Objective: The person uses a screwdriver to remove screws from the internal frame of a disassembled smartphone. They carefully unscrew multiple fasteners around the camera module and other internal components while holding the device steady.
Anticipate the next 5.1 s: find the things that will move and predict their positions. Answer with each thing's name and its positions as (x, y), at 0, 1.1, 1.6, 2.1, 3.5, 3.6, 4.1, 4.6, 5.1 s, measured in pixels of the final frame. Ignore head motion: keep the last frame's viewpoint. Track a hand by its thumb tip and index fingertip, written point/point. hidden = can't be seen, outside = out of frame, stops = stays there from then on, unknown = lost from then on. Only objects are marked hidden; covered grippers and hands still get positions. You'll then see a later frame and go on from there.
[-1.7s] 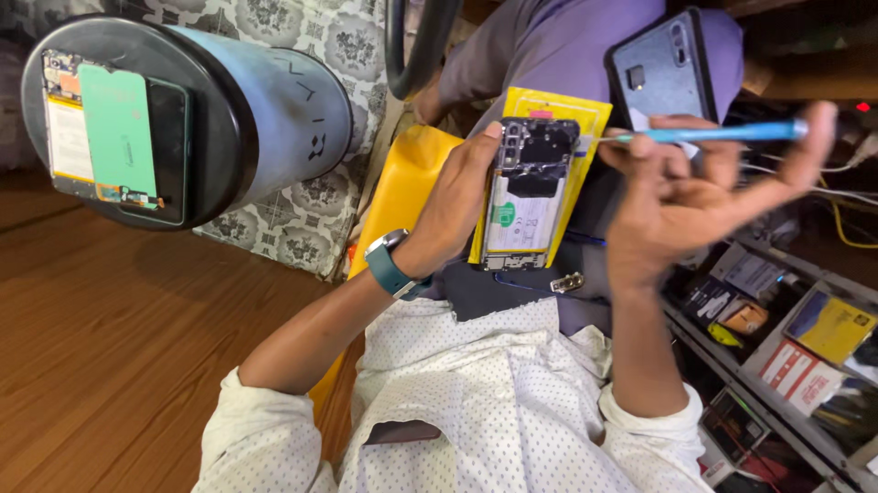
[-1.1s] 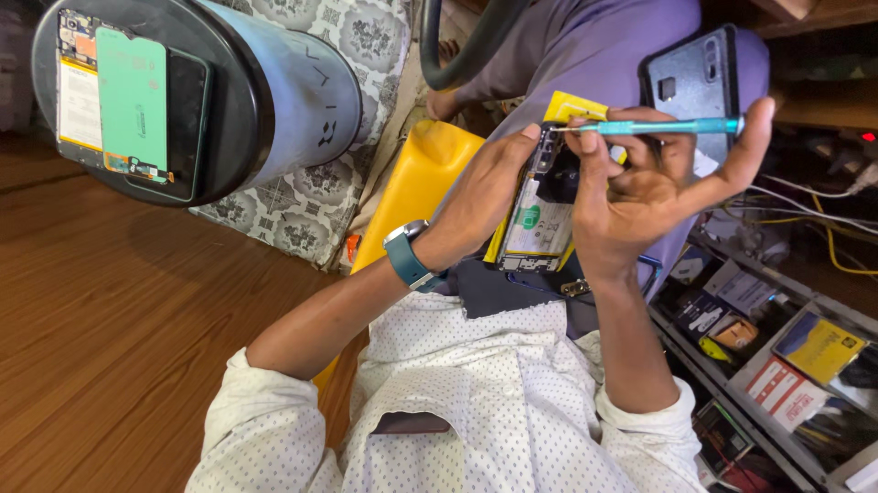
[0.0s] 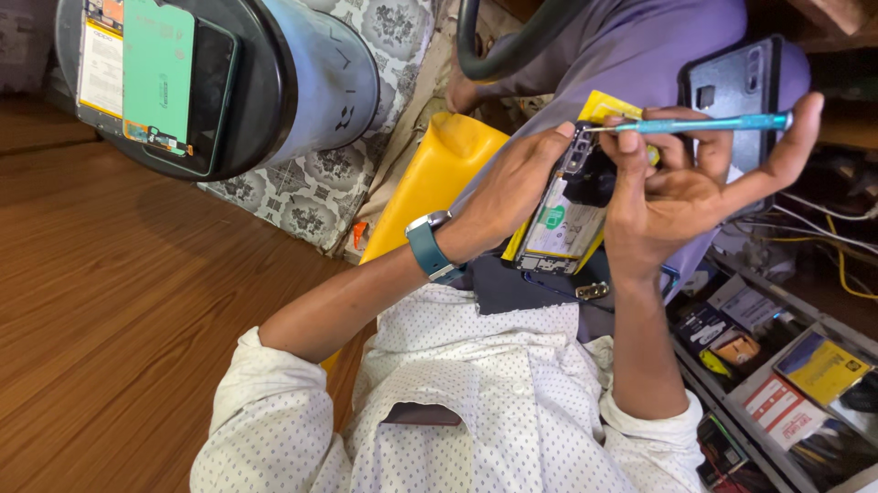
teal precision screwdriver: (691, 125) (697, 124) (691, 138) (648, 134) (629, 87) (618, 96) (629, 89) (626, 103) (625, 100)
opened smartphone with yellow backing packet: (568, 199) (570, 202) (569, 207) (569, 212) (576, 214) stops
left hand: (566, 125)/(566, 168) (569, 128)/(571, 161) (596, 185)/(600, 137) (591, 182)/(593, 149) (591, 185)/(598, 157) (590, 185)/(598, 154) (591, 187)/(600, 151) (586, 188)/(596, 157) (591, 191)/(596, 160)
right hand: (633, 135)/(795, 137) (636, 135)/(790, 139) (627, 136)/(794, 155) (613, 133)/(730, 132) (587, 107)/(671, 43) (586, 109)/(668, 49) (590, 108)/(667, 44) (589, 116)/(669, 59) (592, 119)/(668, 55)

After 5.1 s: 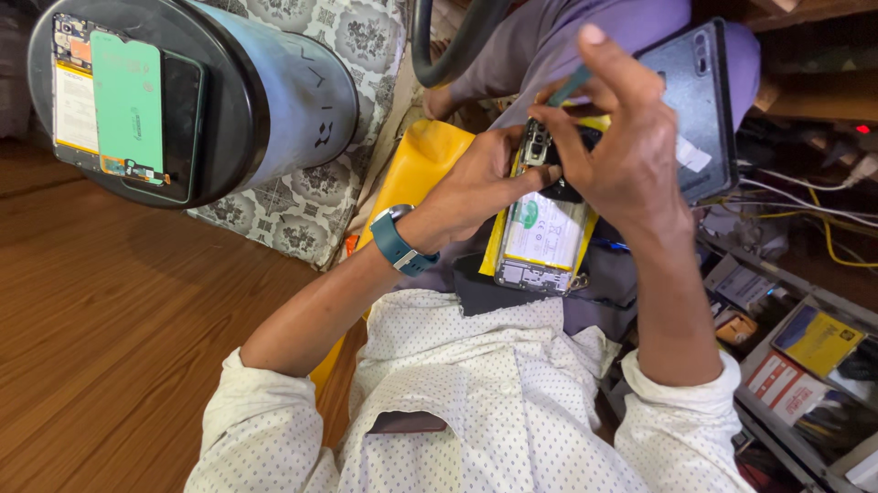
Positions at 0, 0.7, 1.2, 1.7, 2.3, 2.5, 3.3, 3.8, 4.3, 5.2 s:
teal precision screwdriver: (569, 85) (844, 131) (815, 124) (706, 151) (633, 135) (630, 136) (626, 138) (628, 138) (571, 127) (576, 107)
left hand: (554, 179)/(557, 148) (558, 179)/(566, 154) (526, 153)/(572, 149) (518, 145)/(544, 138) (519, 142)/(543, 139) (518, 144)/(539, 138) (516, 145)/(539, 140) (551, 187)/(570, 155) (542, 184)/(552, 138) (541, 188)/(561, 144)
right hand: (544, 107)/(600, 36) (764, 132)/outside (771, 121)/outside (661, 149)/(821, 156) (585, 132)/(728, 131) (583, 135)/(725, 132) (581, 134)/(720, 133) (584, 133)/(721, 136) (542, 135)/(606, 83) (539, 127)/(597, 67)

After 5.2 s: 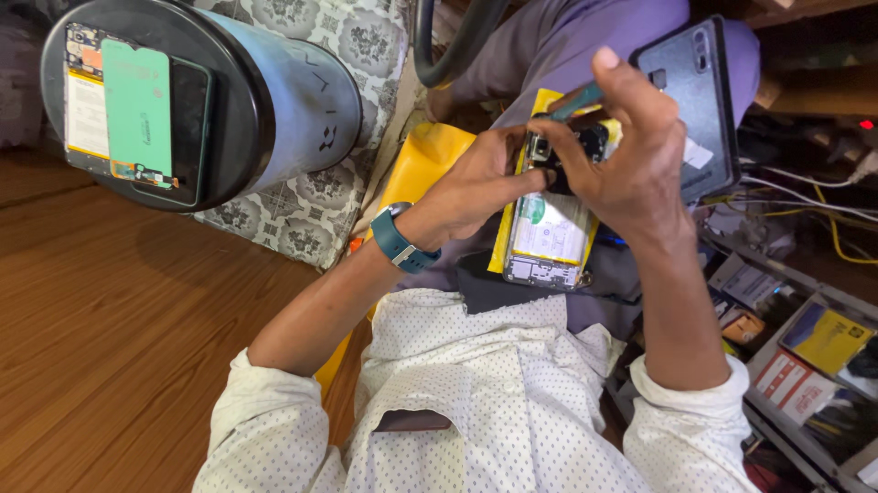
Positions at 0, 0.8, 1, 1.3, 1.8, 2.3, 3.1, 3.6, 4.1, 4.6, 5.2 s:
teal precision screwdriver: (578, 100) (562, 113) (559, 109) (571, 104) (694, 133) (821, 164) (816, 162) (688, 130) (680, 123) (659, 115) (658, 112)
opened smartphone with yellow backing packet: (553, 207) (551, 212) (551, 210) (552, 209) (550, 213) (557, 191) (560, 192) (555, 188) (554, 187) stops
left hand: (544, 183)/(563, 139) (544, 183)/(556, 136) (544, 184)/(555, 122) (545, 184)/(561, 140) (536, 191)/(554, 149) (557, 169)/(564, 130) (566, 174)/(569, 144) (568, 178)/(571, 132) (567, 174)/(568, 141) stops
right hand: (542, 121)/(598, 58) (539, 126)/(583, 63) (538, 131)/(585, 66) (543, 126)/(604, 61) (537, 144)/(571, 84) (754, 154)/outside (754, 165)/outside (648, 131)/(803, 150) (635, 126)/(790, 136) (616, 121)/(758, 124) (617, 115)/(762, 118)

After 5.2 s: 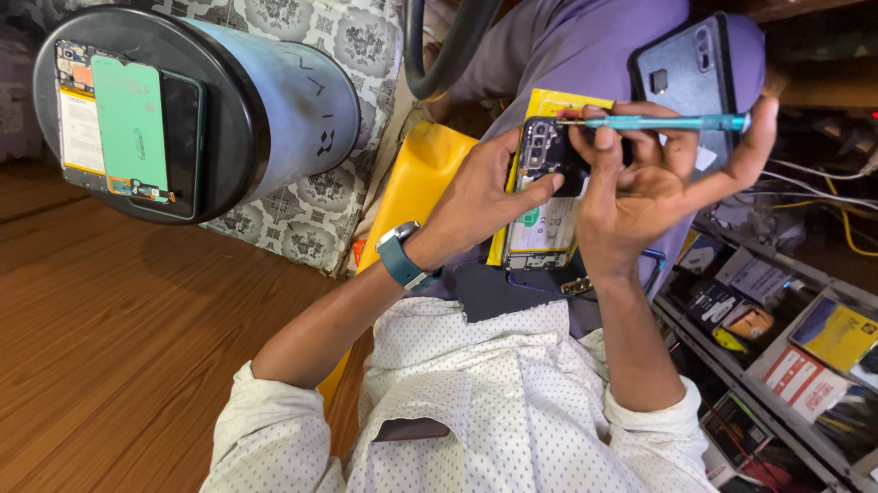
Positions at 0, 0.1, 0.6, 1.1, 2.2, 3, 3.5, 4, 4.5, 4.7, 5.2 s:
teal precision screwdriver: (653, 122) (657, 123) (668, 163) (684, 176) (657, 134) (652, 118) (651, 118) (648, 118) (648, 124) stops
left hand: (562, 183)/(562, 151) (562, 182)/(563, 149) (545, 193)/(552, 143) (528, 157)/(559, 139) (538, 148)/(561, 137) (547, 157)/(562, 133) (547, 160)/(560, 135) (534, 128)/(561, 125) (539, 125)/(545, 151) (539, 126)/(552, 144) (535, 125)/(551, 144)
right hand: (611, 124)/(762, 129) (617, 129)/(774, 128) (631, 164)/(771, 172) (649, 173)/(791, 189) (615, 141)/(766, 147) (607, 128)/(755, 129) (607, 125)/(755, 127) (606, 126)/(753, 131) (606, 128)/(749, 140) stops

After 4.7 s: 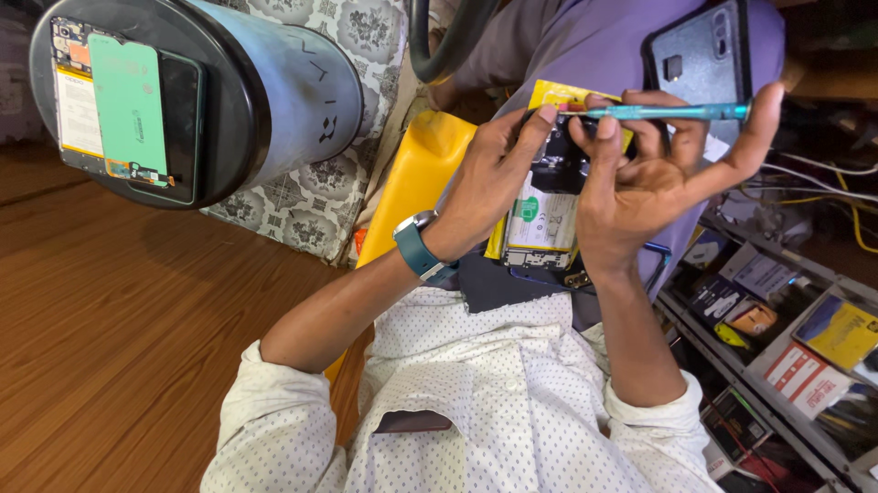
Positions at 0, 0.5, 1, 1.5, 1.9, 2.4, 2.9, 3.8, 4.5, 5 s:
teal precision screwdriver: (657, 112) (657, 112) (661, 117) (661, 116) (631, 115) (606, 51) (594, 62) (601, 69) (604, 70) (653, 103)
opened smartphone with yellow backing packet: (545, 189) (547, 188) (551, 190) (552, 191) (551, 192) (548, 195) (552, 196) (554, 196) (555, 198) (552, 207)
left hand: (549, 112)/(561, 132) (544, 111)/(560, 132) (565, 157)/(562, 135) (569, 155)/(565, 133) (563, 156)/(564, 125) (561, 155)/(562, 150) (559, 154)/(559, 132) (562, 154)/(563, 148) (561, 155)/(564, 148) (555, 162)/(556, 150)
right hand: (614, 117)/(763, 127) (612, 118)/(762, 127) (617, 119)/(768, 134) (618, 117)/(769, 136) (597, 116)/(712, 101) (567, 82)/(648, 18) (571, 84)/(630, 15) (565, 89)/(644, 26) (566, 94)/(648, 23) (614, 128)/(693, 86)

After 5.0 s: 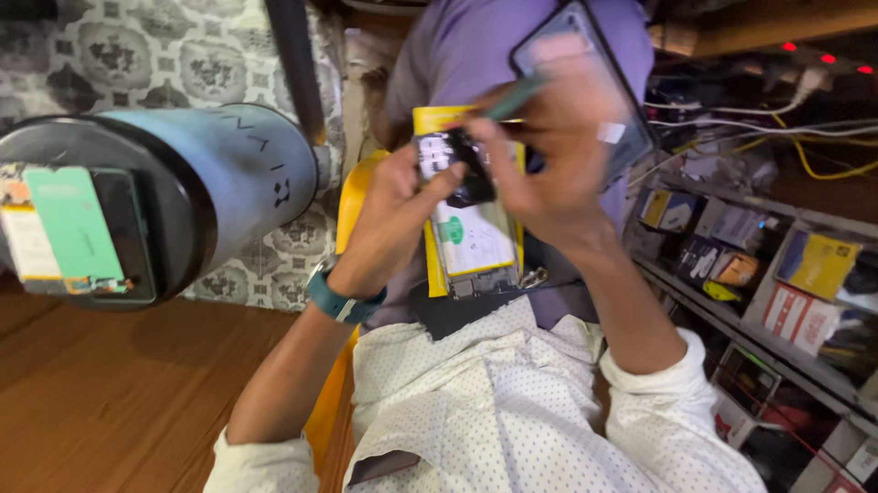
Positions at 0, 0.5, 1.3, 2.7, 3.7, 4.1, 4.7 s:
teal precision screwdriver: (513, 99) (698, 114) (706, 128) (561, 163) (510, 171) (505, 157) (494, 154)
opened smartphone with yellow backing packet: (469, 212) (455, 166) (437, 117) stops
left hand: (457, 171)/(460, 159) (411, 138)/(430, 114) (460, 182)/(416, 101) (463, 176)/(407, 94) (464, 172)/(404, 91) (462, 172)/(406, 89) (461, 171)/(413, 95)
right hand: (494, 128)/(532, 77) (656, 123)/(806, 127) (643, 128)/(788, 156) (525, 165)/(642, 165) (493, 160)/(552, 160) (487, 154)/(524, 134) (469, 154)/(498, 127)

